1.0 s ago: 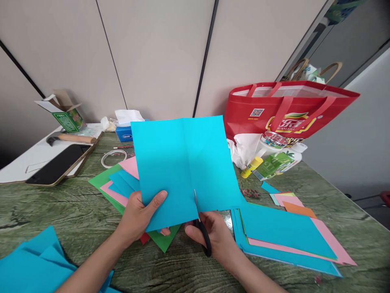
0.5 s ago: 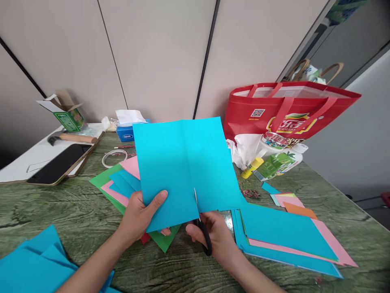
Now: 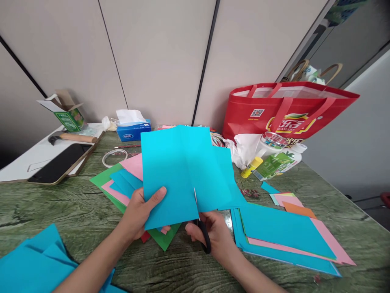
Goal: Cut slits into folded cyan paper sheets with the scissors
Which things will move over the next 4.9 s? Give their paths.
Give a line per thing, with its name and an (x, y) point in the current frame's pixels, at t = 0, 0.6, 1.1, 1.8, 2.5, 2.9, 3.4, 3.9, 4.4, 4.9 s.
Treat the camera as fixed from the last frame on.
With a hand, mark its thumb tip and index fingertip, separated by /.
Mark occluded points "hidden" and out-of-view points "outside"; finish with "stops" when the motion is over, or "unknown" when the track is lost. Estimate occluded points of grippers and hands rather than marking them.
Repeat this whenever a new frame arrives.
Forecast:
creased cyan paper sheet: (185, 174) (183, 176) (181, 174) (181, 174) (179, 175) (156, 163) (178, 182) (189, 180) (176, 172) (171, 164)
black-handled scissors: (200, 223) (201, 220) (199, 218) (199, 214) (197, 218) (197, 238) (216, 187) (238, 177) (210, 204) (199, 218)
left hand: (170, 191)/(169, 187) (172, 193)/(174, 202) (174, 192)/(175, 198) (173, 188)/(173, 198) (163, 185)/(161, 178) (148, 176)/(142, 165) (155, 200)/(157, 175) (161, 187)/(166, 185) (156, 181)/(160, 177) (153, 176)/(154, 173)
right hand: (184, 229)/(191, 229) (186, 224)/(184, 214) (186, 220)/(183, 209) (188, 219)/(185, 212) (191, 228)/(179, 216) (201, 274)/(189, 254) (209, 187)/(206, 182) (224, 179)/(232, 173) (210, 214)/(201, 204) (194, 229)/(182, 200)

